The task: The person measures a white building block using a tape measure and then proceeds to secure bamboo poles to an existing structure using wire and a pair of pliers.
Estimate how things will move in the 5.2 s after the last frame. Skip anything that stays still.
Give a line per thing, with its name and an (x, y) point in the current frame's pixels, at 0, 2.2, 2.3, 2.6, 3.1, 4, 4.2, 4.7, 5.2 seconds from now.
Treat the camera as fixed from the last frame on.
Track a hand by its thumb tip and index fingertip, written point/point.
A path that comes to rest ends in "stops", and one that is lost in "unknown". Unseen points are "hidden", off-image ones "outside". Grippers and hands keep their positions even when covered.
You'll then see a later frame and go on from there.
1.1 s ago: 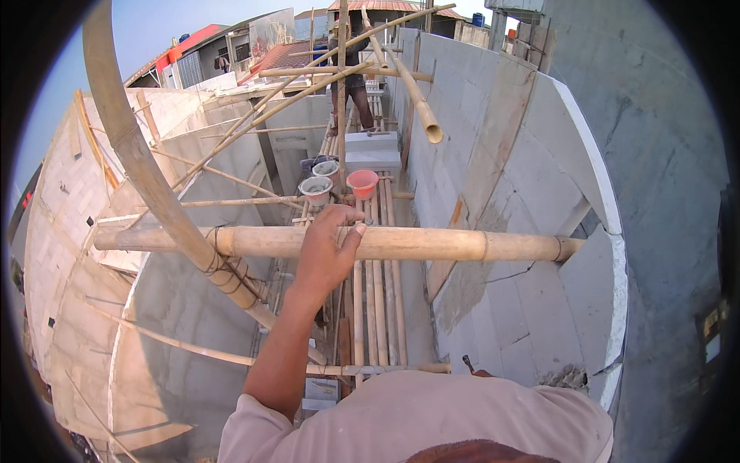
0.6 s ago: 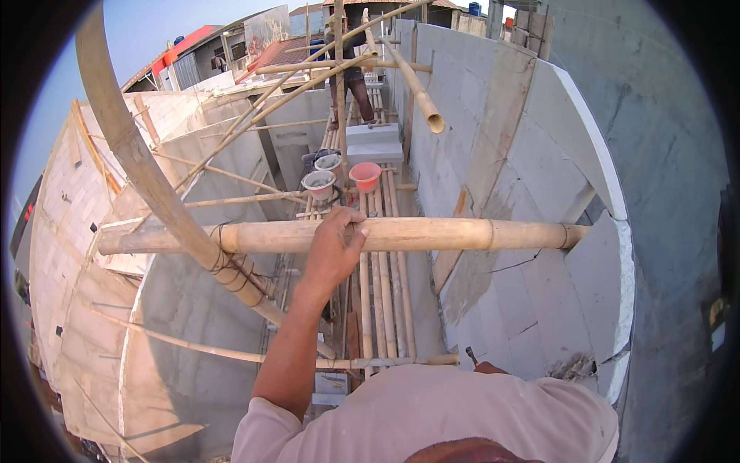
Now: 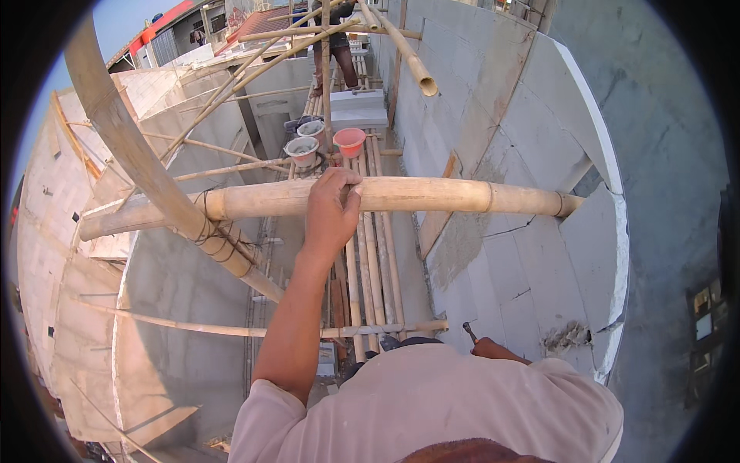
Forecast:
black pliers with orange-trimmed handles: (471, 333) (452, 303) (451, 303) (456, 300) (451, 304) (445, 309) (446, 312) (439, 315) (441, 299)
left hand: (357, 191)/(358, 182) (440, 237)/(439, 238) (432, 248)/(431, 250) (317, 304)/(316, 312) (336, 414)/(341, 417) (325, 408)/(329, 409) (330, 409)/(334, 410) (299, 381)/(303, 384) (352, 262)/(365, 267)
right hand: (469, 356)/(473, 356) (451, 319)/(454, 321) (452, 319)/(454, 321) (459, 313)/(462, 315) (460, 316)/(463, 317) (453, 323)/(457, 323) (455, 327)/(458, 327) (441, 329)/(445, 330) (456, 312)/(459, 313)

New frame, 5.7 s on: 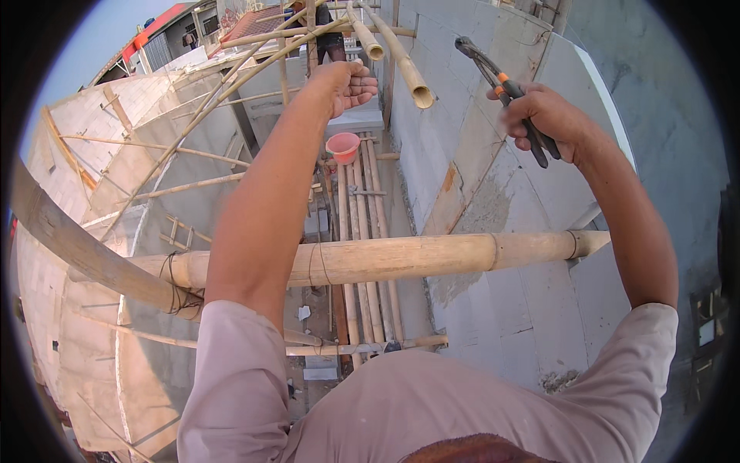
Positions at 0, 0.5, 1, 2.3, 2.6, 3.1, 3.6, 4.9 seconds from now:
black pliers with orange-trimmed handles: (502, 88) (398, 20) hidden (413, 57) (418, 40) (410, 61) hidden hidden
slender bamboo pole: (363, 32) (363, 32) (371, 45) (381, 55) (382, 56) (382, 52) (389, 46) (385, 34)
left hand: (359, 64)/(367, 73) (370, 61)/(373, 75) (363, 54)/(374, 59) (378, 67)/(387, 78) (377, 67)/(388, 76) (380, 64)/(392, 71) (386, 59)/(394, 65) (313, 62)/(328, 65)
right hand: (506, 105)/(496, 99) (416, 37)/(416, 34) (385, 27)/(385, 26) (411, 59)/(417, 62) (417, 51)/(424, 50) (411, 49)/(415, 55) (413, 27)/(414, 23) unknown

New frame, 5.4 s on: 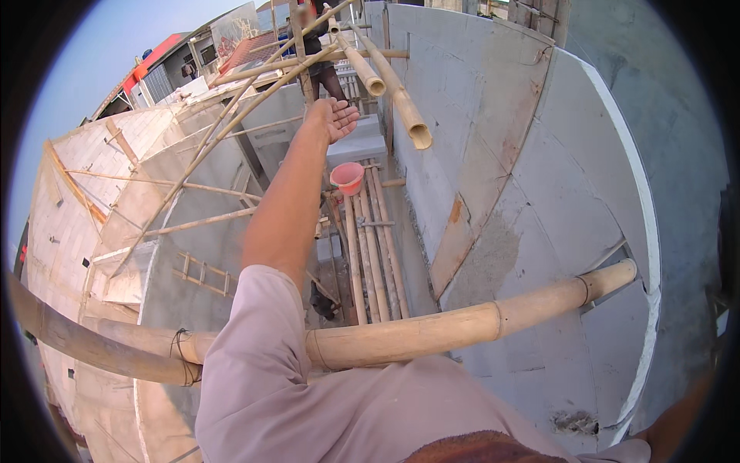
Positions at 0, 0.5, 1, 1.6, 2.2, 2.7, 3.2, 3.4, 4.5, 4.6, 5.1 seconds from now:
black pliers with orange-trimmed handles: hidden (661, 377) (642, 405) (634, 413) (636, 407) (639, 394) (641, 368) (632, 353) (628, 365) (625, 359) (620, 341)
thick bamboo pole: (331, 20) (331, 20) (331, 20) (331, 20) (331, 20) (331, 20) (331, 20) (325, 78) (377, 88) (362, 87) (377, 89)
slender bamboo pole: (358, 63) (358, 63) (358, 63) (358, 63) (358, 63) (358, 63) (358, 63) (358, 63) (358, 63) (358, 63) (380, 70)
left hand: (336, 102)/(348, 104) (354, 103)/(368, 104) (317, 112)/(333, 112) (261, 101)/(272, 99) (249, 108)/(257, 111) (237, 123)/(233, 131) (283, 118)/(267, 137) (295, 112)/(305, 123) (401, 136)/(395, 121) (390, 138)/(385, 122) (400, 132)/(396, 117)

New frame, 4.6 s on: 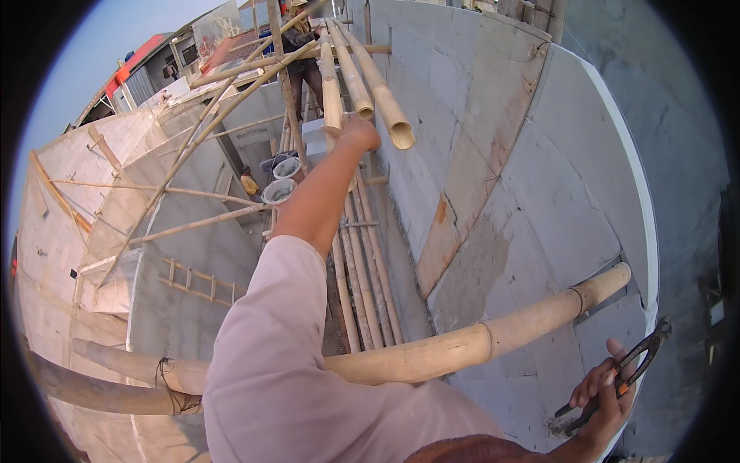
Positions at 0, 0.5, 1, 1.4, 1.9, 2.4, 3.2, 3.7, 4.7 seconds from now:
black pliers with orange-trimmed handles: (620, 377) (616, 360) (613, 354) (615, 362) (605, 347) (610, 357) (615, 361) (605, 351) (611, 361)
thick bamboo pole: (332, 90) (347, 93) (347, 93) (347, 93) (347, 93) (347, 93) (352, 96) (351, 92) (355, 96)
slender bamboo pole: (350, 72) (357, 68) (350, 73) (355, 66) (363, 75) (363, 72) (371, 78) stops
left hand: (369, 140)/(363, 123) (380, 132)/(375, 117) (367, 128)/(364, 114) (380, 96)/(377, 103) (387, 98)/(391, 105) (383, 104)/(384, 106) (383, 142)/(377, 139) (370, 120)/(361, 124) (356, 123)/(372, 133)
right hand: (612, 366)/(614, 343) (605, 352)/(606, 332) (605, 346)/(604, 327) (607, 352)/(609, 333) (593, 338)/(592, 322) (602, 348)/(602, 332) (611, 351)/(609, 332) (600, 342)/(595, 320) (607, 355)/(603, 326)

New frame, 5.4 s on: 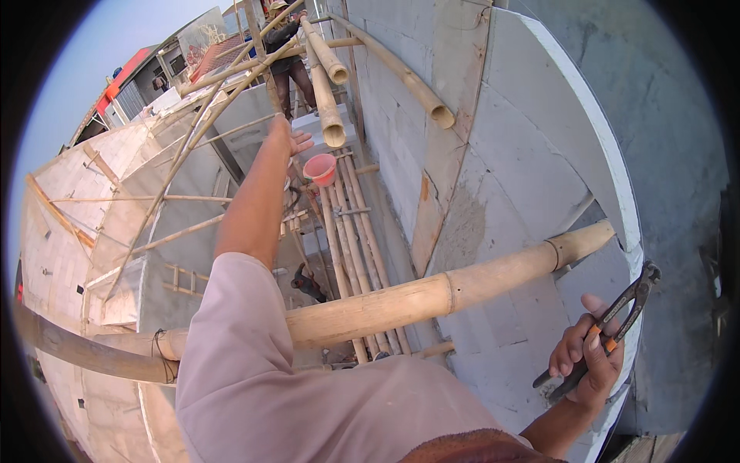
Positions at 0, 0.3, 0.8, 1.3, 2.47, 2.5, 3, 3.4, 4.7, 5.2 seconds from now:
black pliers with orange-trimmed handles: (604, 333) (606, 330) (599, 320) (585, 314) (463, 338) (460, 337) (449, 350) (452, 349) (428, 300) (427, 310)
left hand: (279, 112)/(289, 126) (273, 110)/(286, 126) (314, 108)/(313, 130) (332, 111)/(340, 125) (132, 372)/(114, 376) (136, 372)/(120, 377) (162, 358)/(148, 366) (166, 363)/(150, 372) stops
right hand: (599, 332)/(588, 297) (604, 326)/(590, 290) (595, 314)/(583, 277) (576, 314)/(566, 279) (462, 351)/(462, 348) (462, 350)/(462, 349) (458, 362)/(459, 358) (469, 363)/(471, 360) (450, 331)/(453, 330) (449, 333)/(452, 332)

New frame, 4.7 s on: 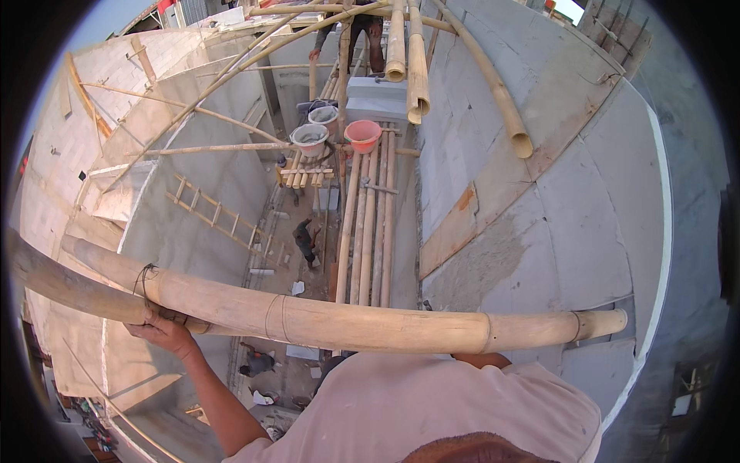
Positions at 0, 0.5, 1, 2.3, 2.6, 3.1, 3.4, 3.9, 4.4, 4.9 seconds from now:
black pliers with orange-trimmed handles: (427, 307) (422, 316) (417, 326) (429, 343) (426, 340) (435, 342) (435, 333) (435, 332) (423, 346) (441, 343)
left hand: (145, 308)/(123, 312) (143, 309)/(123, 310) (145, 301)/(126, 303) (152, 297)/(130, 296) (148, 302)/(127, 301) (150, 295)/(132, 292) (148, 302)/(130, 298) (155, 298)/(137, 296) (153, 301)/(132, 297) (157, 293)/(137, 287)
right hand: (436, 345)/(438, 344) (435, 346)/(437, 346) (420, 341)/(422, 343) (431, 360)/(431, 360) (428, 358)/(429, 359) (433, 357)/(437, 360) (437, 353)/(441, 357) (441, 354)/(449, 347) (434, 365)/(436, 363) (443, 362)/(444, 361)

